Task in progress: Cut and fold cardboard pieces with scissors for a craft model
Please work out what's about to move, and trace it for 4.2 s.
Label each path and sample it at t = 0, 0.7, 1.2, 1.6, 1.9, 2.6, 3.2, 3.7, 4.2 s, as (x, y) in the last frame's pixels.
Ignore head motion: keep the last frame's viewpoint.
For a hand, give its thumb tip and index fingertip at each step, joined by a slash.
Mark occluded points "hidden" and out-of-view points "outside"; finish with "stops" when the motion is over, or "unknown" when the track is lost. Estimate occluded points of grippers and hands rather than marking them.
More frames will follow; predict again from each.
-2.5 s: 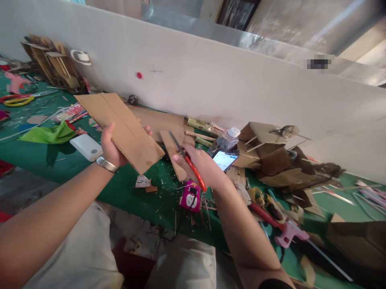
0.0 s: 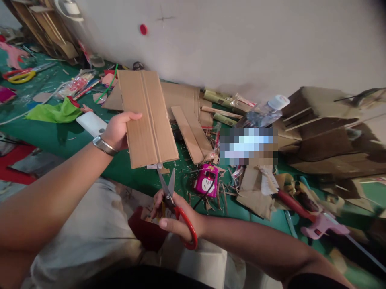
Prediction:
scissors with red and yellow handles: (171, 205) (169, 215) (164, 221) (165, 219) stops
right hand: (158, 227)/(160, 207) (156, 242)/(160, 226) (158, 251)/(157, 239) (159, 248)/(157, 236) (157, 248)/(156, 237) (154, 241)/(160, 237) (154, 241)/(159, 238) (158, 243)/(154, 234) (153, 240)/(163, 235)

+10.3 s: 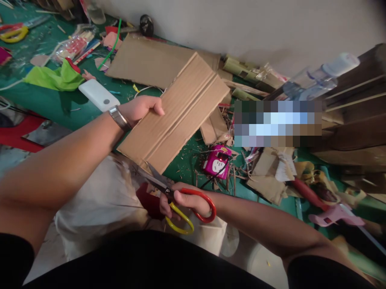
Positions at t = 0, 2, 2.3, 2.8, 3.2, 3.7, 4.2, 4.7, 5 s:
large creased cardboard sheet: hidden (151, 86) (129, 76) (140, 74) (141, 72) (144, 69) (150, 63) (107, 4) (107, 14)
scissors with red and yellow handles: (170, 191) (183, 186) (182, 182) (185, 176) (180, 181) (180, 182) (180, 181) (175, 190) (191, 223)
right hand: (176, 192)/(171, 215) (189, 195)/(172, 204) (172, 198)/(171, 191) (177, 182)/(173, 185) (171, 187)/(173, 192) (173, 189)/(172, 193) (172, 189)/(172, 193) (160, 204)/(164, 198) (169, 241)/(174, 213)

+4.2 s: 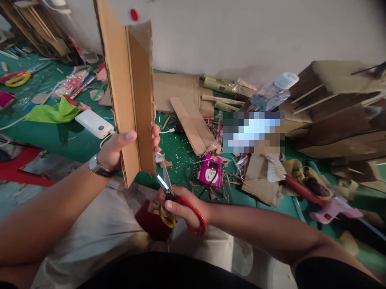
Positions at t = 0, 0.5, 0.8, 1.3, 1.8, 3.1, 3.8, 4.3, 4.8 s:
large creased cardboard sheet: (131, 100) (94, 66) (95, 71) (141, 87) (133, 91) (130, 95) (133, 99) (133, 99) (128, 95)
scissors with red and yellow handles: (169, 196) (164, 208) (174, 252) (282, 205) (277, 206) (308, 192) (353, 218) hidden hidden
left hand: (135, 132)/(153, 110) (133, 115)/(129, 106) (133, 118)/(126, 105) (157, 149)/(148, 121) (152, 147)/(143, 122) (150, 147)/(144, 120) (155, 150)/(148, 118) (150, 139)/(147, 116) (146, 133)/(144, 112)
right hand: (164, 204)/(167, 208) (154, 221)/(159, 215) (163, 259)/(169, 229) (256, 184)/(278, 189) (249, 194)/(273, 191) (307, 183)/(309, 178) (302, 180)/(297, 179) (205, 158)/(207, 151) unknown

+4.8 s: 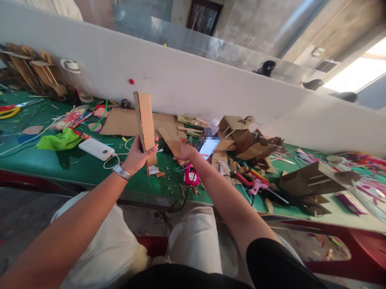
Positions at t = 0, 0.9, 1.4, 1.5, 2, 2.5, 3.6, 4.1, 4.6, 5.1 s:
large creased cardboard sheet: (145, 128) (152, 138) (156, 142) (157, 142) (157, 142) (156, 143) (149, 135) (145, 139) stops
narrow folded cardboard piece: (179, 144) (190, 141) (191, 151) (190, 152) (190, 156) (183, 157) (159, 148) (185, 151) (236, 163) (271, 173)
left hand: (157, 148)/(151, 137) (160, 151)/(159, 142) (160, 159)/(161, 144) (162, 161)/(162, 146) (162, 157)/(165, 145) (164, 162)/(168, 147) (167, 164)/(169, 150) (155, 153)/(160, 141) (157, 156)/(159, 143) (160, 155)/(157, 144)

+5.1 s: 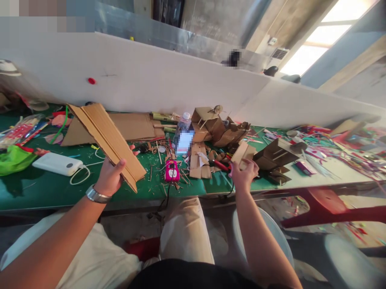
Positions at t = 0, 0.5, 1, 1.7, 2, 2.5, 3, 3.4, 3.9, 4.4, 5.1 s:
large creased cardboard sheet: (109, 143) (113, 143) (115, 144) (115, 146) (115, 144) (114, 144) (120, 142) (117, 140) (104, 140) (95, 143) (123, 142)
crumpled white tissue: (203, 159) (201, 158) (211, 153) (220, 158) (217, 162) (216, 170) (223, 193) (229, 215) (268, 218) (236, 170) hidden
small brown cardboard scrap: hidden hidden hidden hidden hidden hidden hidden hidden (138, 178) (138, 178) (149, 209)
left hand: (125, 159)/(126, 147) (131, 160)/(130, 149) (131, 160)/(129, 149) (132, 160)/(129, 149) (131, 159)/(129, 149) (132, 160)/(128, 149) (137, 159)/(129, 148) (136, 155)/(128, 145) (122, 155)/(114, 145) (111, 159)/(112, 150) (139, 160)/(138, 149)
right hand: (233, 161)/(238, 160) (193, 169)/(197, 161) (213, 157)/(213, 155) (222, 160)/(228, 165) (219, 162)/(220, 161) (216, 166)/(214, 165) (217, 190)/(216, 185) (223, 205)/(224, 202) (258, 207)/(252, 205) (238, 167)/(230, 162) (159, 205)/(143, 196)

